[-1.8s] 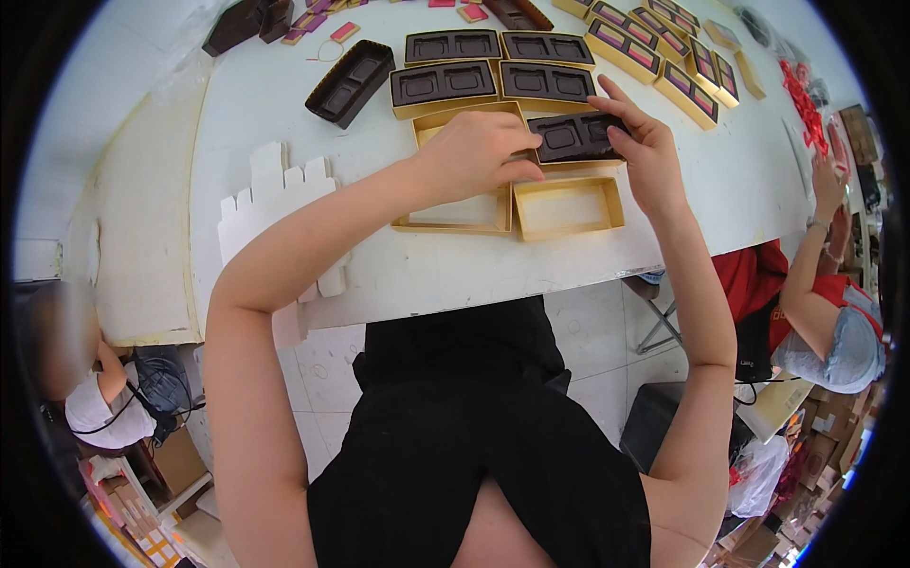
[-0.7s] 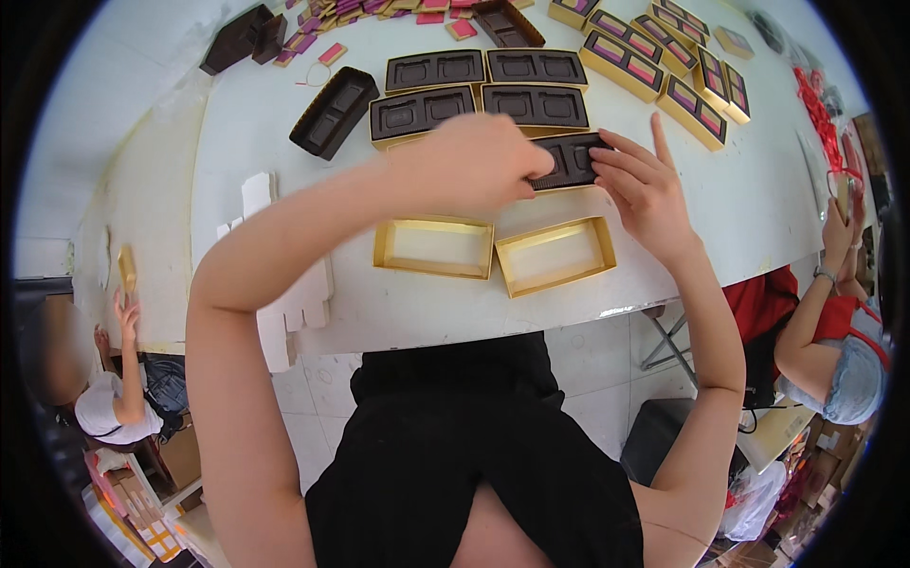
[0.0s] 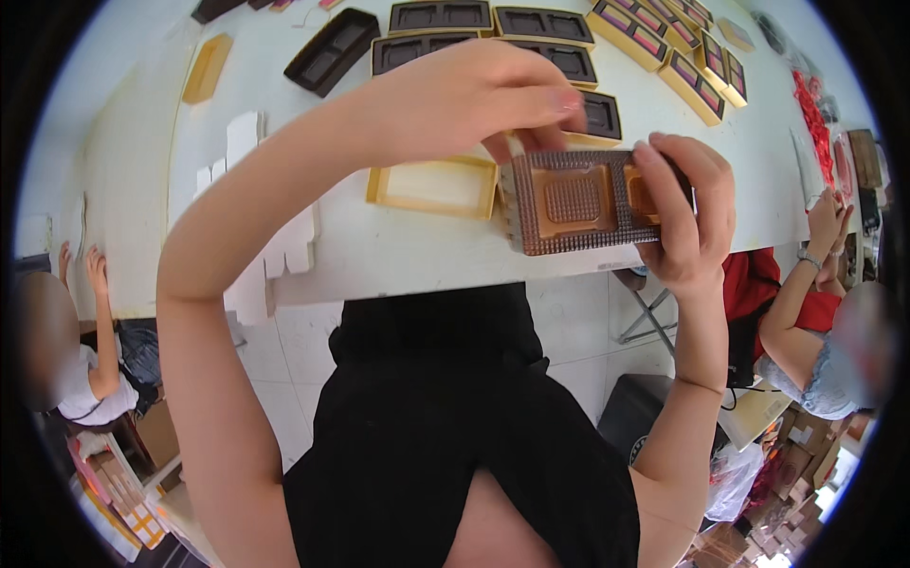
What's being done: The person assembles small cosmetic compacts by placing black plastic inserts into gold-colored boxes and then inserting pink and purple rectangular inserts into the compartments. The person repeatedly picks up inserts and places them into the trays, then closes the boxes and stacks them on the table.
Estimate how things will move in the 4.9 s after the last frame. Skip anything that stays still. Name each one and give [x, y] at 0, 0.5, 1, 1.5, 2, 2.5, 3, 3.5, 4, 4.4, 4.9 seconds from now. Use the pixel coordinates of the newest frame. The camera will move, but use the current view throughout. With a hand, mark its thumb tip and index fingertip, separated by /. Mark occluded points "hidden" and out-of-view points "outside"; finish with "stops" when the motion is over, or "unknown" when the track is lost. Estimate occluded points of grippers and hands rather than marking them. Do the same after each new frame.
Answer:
gold box base: [556, 215] [554, 230] [549, 228] [549, 215] [542, 217] [530, 171] [450, 210] stops
black plastic tray insert: [597, 199] [557, 198] [551, 199] [551, 190] [543, 192] [544, 161] [514, 173] [445, 205] stops
gold box base: [450, 113] [450, 113] [450, 113] [450, 113] [450, 113] [450, 113] [450, 113] [450, 113] [449, 133] [443, 133] [439, 130]
black plastic tray insert: hidden hidden hidden hidden hidden hidden [360, 150] [437, 104] [439, 110] [435, 110] [431, 106]
stack of black plastic trays: [331, 51] [331, 51] [331, 51] [331, 51] [331, 51] [338, 48] [348, 84] [310, 65] stops
left hand: [579, 149]/[566, 122] [518, 232]/[521, 173] [522, 236]/[510, 196] [519, 238]/[509, 197] [518, 239]/[510, 215] [319, 76]/[308, 72] [270, 74]/[294, 81] [423, 136]/[416, 79] [430, 147]/[419, 90] [427, 144]/[420, 95] [422, 141]/[402, 116]
right hand: [615, 203]/[621, 147] [598, 226]/[567, 178] [577, 210]/[567, 169] [602, 206]/[588, 179] [608, 221]/[586, 195] [553, 206]/[554, 147] [424, 101]/[361, 68] [455, 129]/[445, 69] [483, 113]/[470, 94] stops

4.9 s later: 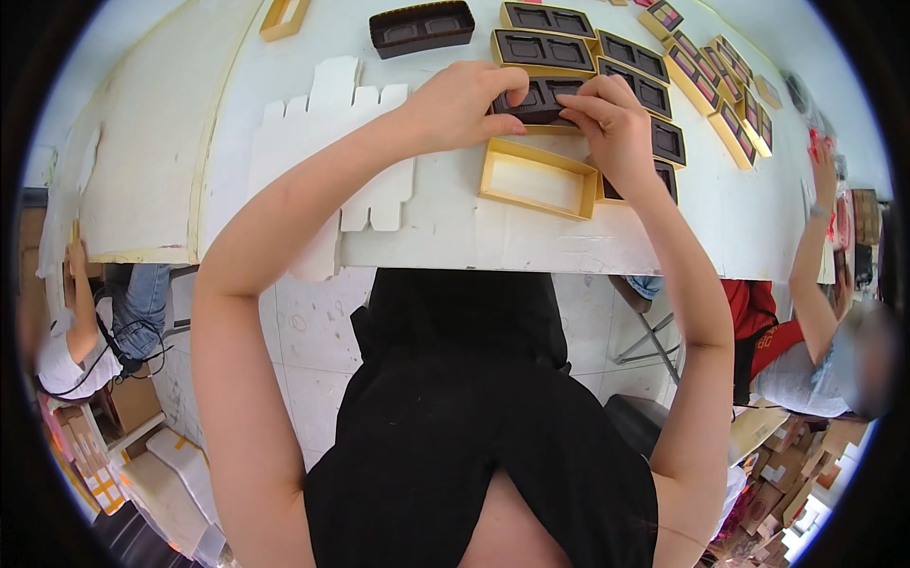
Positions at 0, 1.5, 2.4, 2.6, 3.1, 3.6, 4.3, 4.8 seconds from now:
gold box base: [539, 179] [539, 179] [539, 179] [525, 207] [524, 205] [526, 202] [528, 199] [520, 188]
black plastic tray insert: hidden [521, 58] [564, 166] [526, 186] [521, 182] [528, 177] [529, 175] [522, 167]
stack of black plastic trays: [422, 28] [494, 53] [388, 2] [368, 14] stops
left hand: [521, 131]/[507, 103] [477, 23]/[489, 36] [427, 62]/[414, 26] [494, 221]/[529, 144] [487, 212]/[512, 147] [484, 208]/[509, 150] [483, 206]/[499, 164] [475, 202]/[491, 163]
right hand: [573, 116]/[567, 99] [530, 69]/[496, 20] [577, 200]/[569, 134] [543, 212]/[541, 150] [532, 216]/[522, 162] [537, 204]/[532, 153] [564, 168]/[565, 152] [578, 202]/[568, 172]

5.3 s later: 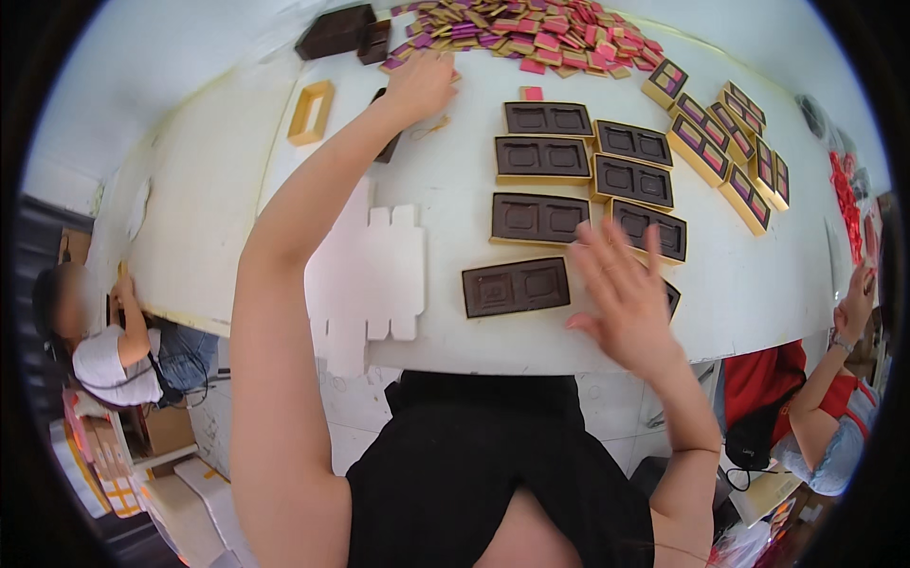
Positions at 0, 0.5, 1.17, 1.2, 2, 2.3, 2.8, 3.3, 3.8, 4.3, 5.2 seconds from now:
gold box with black tray: [546, 119] [546, 119] [546, 119] [546, 119] [546, 119] [546, 119] [546, 119] [546, 119] [551, 126] [567, 119] [567, 119]
pink and gold square: [508, 84] [567, 88] [572, 103] [572, 104] [578, 122] stops
purple and gold square: hidden hidden hidden hidden [530, 126] [540, 104] [562, 79] [534, 127] [532, 137] [540, 132] [540, 132]
pink and gold square: [532, 94] [532, 94] [532, 94] [532, 94] [532, 94] [532, 94] [532, 94] [532, 94] [529, 56] [615, 118] [659, 173]
left hand: [451, 75]/[449, 57] [557, 80]/[565, 75] [441, 56]/[432, 45] [424, 55]/[413, 43] [520, 112]/[524, 115] [537, 93]/[544, 85] [547, 78]/[554, 62] [523, 112]/[538, 100] [524, 67]/[530, 62] [576, 75]/[568, 110] [416, 65]/[414, 46]
right hand: [571, 322]/[578, 246] [590, 101]/[589, 69] [573, 167]/[572, 117] [572, 180]/[570, 125] [585, 100]/[575, 67] [590, 111]/[582, 81] [573, 71]/[562, 73] [567, 168]/[551, 133] [553, 174]/[538, 138] [626, 102]/[619, 96] [662, 189]/[657, 156]

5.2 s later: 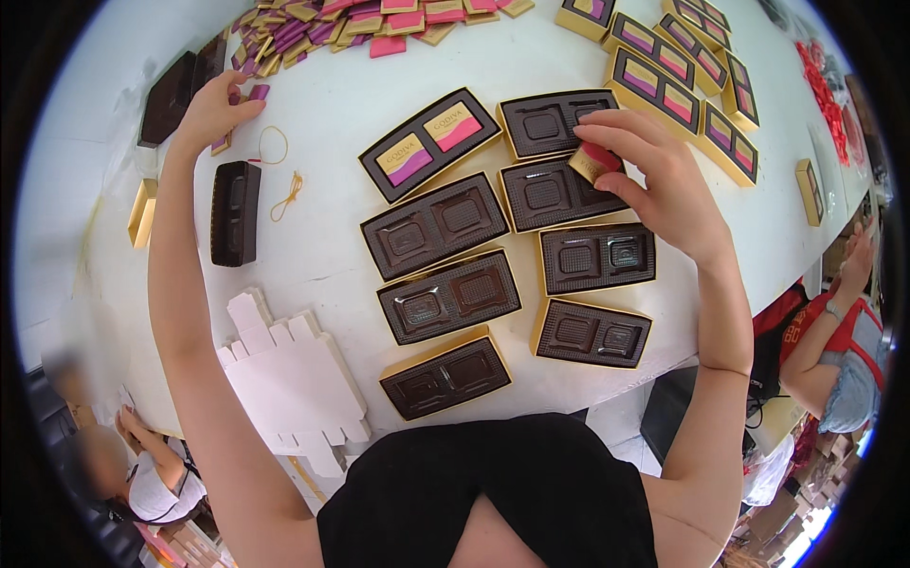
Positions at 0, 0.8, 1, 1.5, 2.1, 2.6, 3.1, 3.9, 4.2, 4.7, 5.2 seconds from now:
gold box with black tray: [429, 143] [429, 143] [429, 143] [429, 143] [429, 143] [429, 143] [429, 143] [429, 143] [429, 143] [444, 130] [559, 52]
gold box with black tray: [559, 122] [559, 122] [559, 122] [559, 122] [559, 122] [559, 122] [559, 122] [559, 122] [559, 122] [561, 107] [644, 41]
gold box with black tray: [563, 190] [563, 190] [563, 190] [563, 190] [563, 190] [563, 190] [563, 190] [563, 190] [563, 190] [564, 174] [639, 80]
pink and gold square: [452, 126] [452, 126] [452, 126] [452, 126] [452, 126] [452, 126] [452, 126] [452, 126] [452, 126] [448, 121] [523, 69]
pink and gold square: [594, 162] [600, 189] [617, 160] [595, 111] [579, 125] [592, 127] [612, 132] [612, 132] [612, 132] hidden hidden
purple and gold square: hidden [324, 80] [419, 87] [542, 104] [545, 123] [548, 122] [551, 121] [551, 121] [551, 121] [548, 116] [638, 40]
purple and gold square: hidden [307, 121] [362, 128] hidden hidden [560, 136] hidden hidden [519, 156] [532, 167] [624, 69]
pink and gold square: hidden hidden hidden hidden hidden hidden [438, 14] [551, 113] [601, 175] [584, 170] [655, 88]
left hand: [254, 103]/[245, 78] [291, 59]/[348, 47] [411, 63]/[441, 52] [524, 114]/[532, 89] [482, 143]/[526, 126] outside/[627, 59] [436, 20]/outside [569, 155]/[597, 142] [592, 246]/[591, 183] [449, 157]/[449, 85] [606, 2]/outside
right hand: [603, 173]/[588, 133] [604, 195]/[592, 175] [623, 151]/[610, 122] [614, 102]/[617, 91] [583, 172]/[581, 130] [581, 203]/[595, 153] [561, 223]/[543, 191] [701, 105]/[701, 81] [671, 134]/[661, 116] [559, 201]/[553, 112] [631, 107]/[640, 44]

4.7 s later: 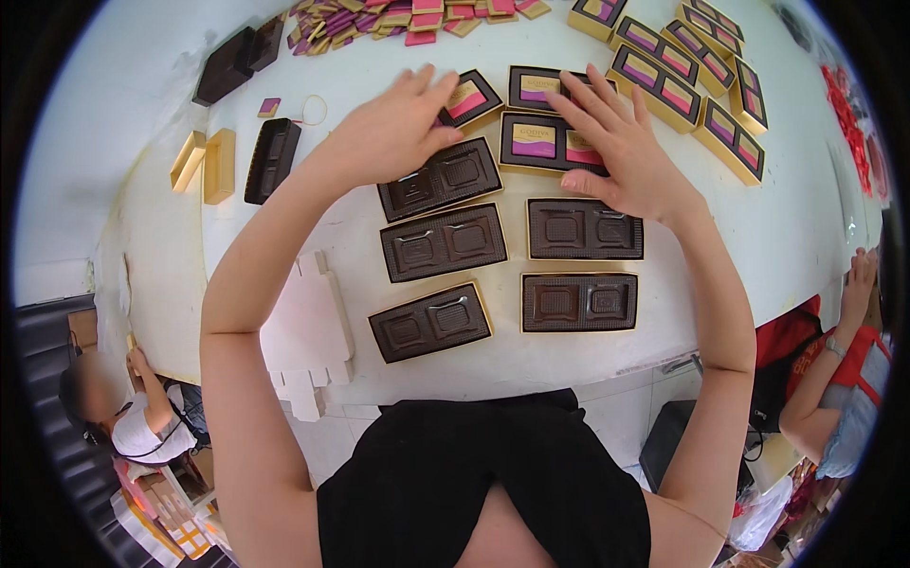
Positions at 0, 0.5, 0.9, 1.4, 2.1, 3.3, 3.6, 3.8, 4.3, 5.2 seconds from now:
gold box with black tray: [458, 104] [568, 48] [551, 45] stops
gold box with black tray: [560, 89] [649, 41] [665, 57] stops
gold box with black tray: [439, 179] [439, 179] [439, 179] [357, 115] [353, 105] stops
gold box with black tray: [557, 143] [642, 76] stops
gold box base: [584, 230] [584, 230] [583, 232] [456, 124] [431, 109] stops
black plastic tray insert: [584, 230] [584, 230] [585, 232] [456, 124] [431, 109] stops
gold box base: [579, 301] [579, 301] [564, 302] [473, 176] [440, 158] stops
black plastic tray insert: [580, 302] [580, 302] [565, 302] [474, 176] [440, 158] stops
gold box base: [442, 243] [442, 243] [446, 246] [359, 166] [318, 160] stops
black plastic tray insert: [442, 243] [442, 243] [446, 246] [359, 166] [318, 160] stops
gold box base: [429, 319] [429, 319] [451, 322] [380, 219] [318, 221] stops
black plastic tray insert: [429, 322] [429, 322] [449, 323] [377, 220] [318, 221] stops
pink and gold square: [464, 99] [530, 59] [584, 33] stops
purple and gold square: [539, 88] [637, 37] hidden hidden hidden hidden hidden hidden hidden hidden
purple and gold square: [533, 141] [629, 66] [637, 70] [637, 70] hidden hidden hidden hidden hidden hidden
pink and gold square: [582, 148] [662, 86] [673, 93] [673, 93] hidden hidden hidden hidden hidden hidden
pink and gold square: hidden hidden hidden hidden [437, 18] [473, 102] [470, 92] stops
pink and gold square: hidden hidden hidden hidden hidden hidden [470, 88] [484, 90] [481, 132] [435, 147]
left hand: [462, 129]/[467, 70] [607, 3]/outside [458, 387]/[510, 302] [422, 249]/[437, 146] [448, 214]/[468, 132] [447, 214]/[462, 130] [444, 215]/[462, 131] [461, 233]/[483, 116] [473, 210]/[476, 101] [485, 203]/[496, 115]
right hand: [559, 176]/[554, 95] [638, 104]/[647, 45] [572, 369]/[562, 279] [487, 138]/[472, 110] [433, 13]/[440, 14] [495, 109]/[489, 89] [515, 77]/[495, 71] [526, 88]/[511, 79] [527, 123]/[534, 116] [369, 10]/[360, 4]

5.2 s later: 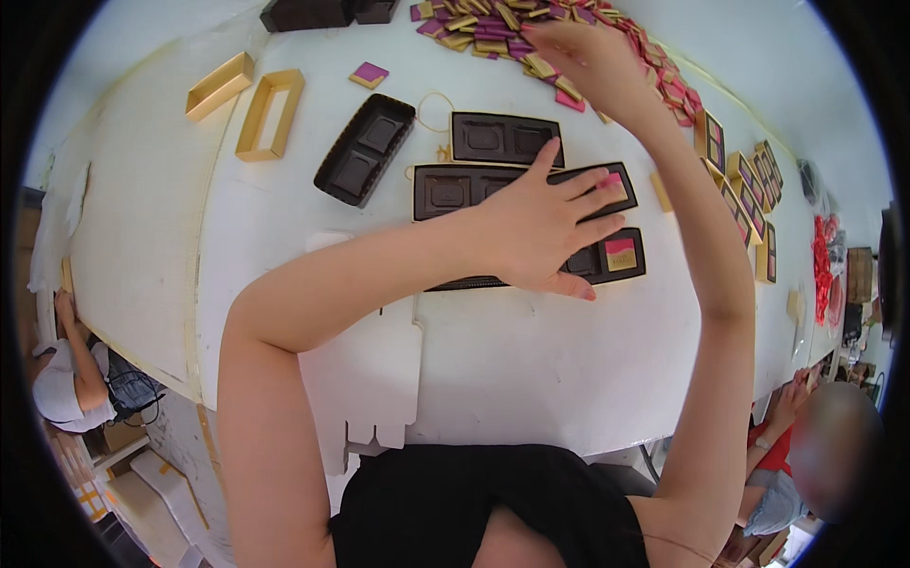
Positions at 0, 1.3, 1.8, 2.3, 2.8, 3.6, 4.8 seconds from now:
purple and gold square: hidden [599, 179] [591, 239] [585, 239] [579, 204] [563, 196] [567, 189]
left hand: [588, 293]/[617, 216] [543, 281]/[549, 244] [549, 275]/[538, 256] [543, 277]/[533, 264] [539, 274]/[531, 265] [541, 272]/[531, 267] [545, 270]/[539, 247]
right hand: [545, 46]/[535, 32] [611, 183]/[610, 164] [602, 221]/[601, 219] [594, 227]/[594, 228] [606, 212]/[598, 205] [588, 220]/[570, 187] [601, 237]/[605, 225]

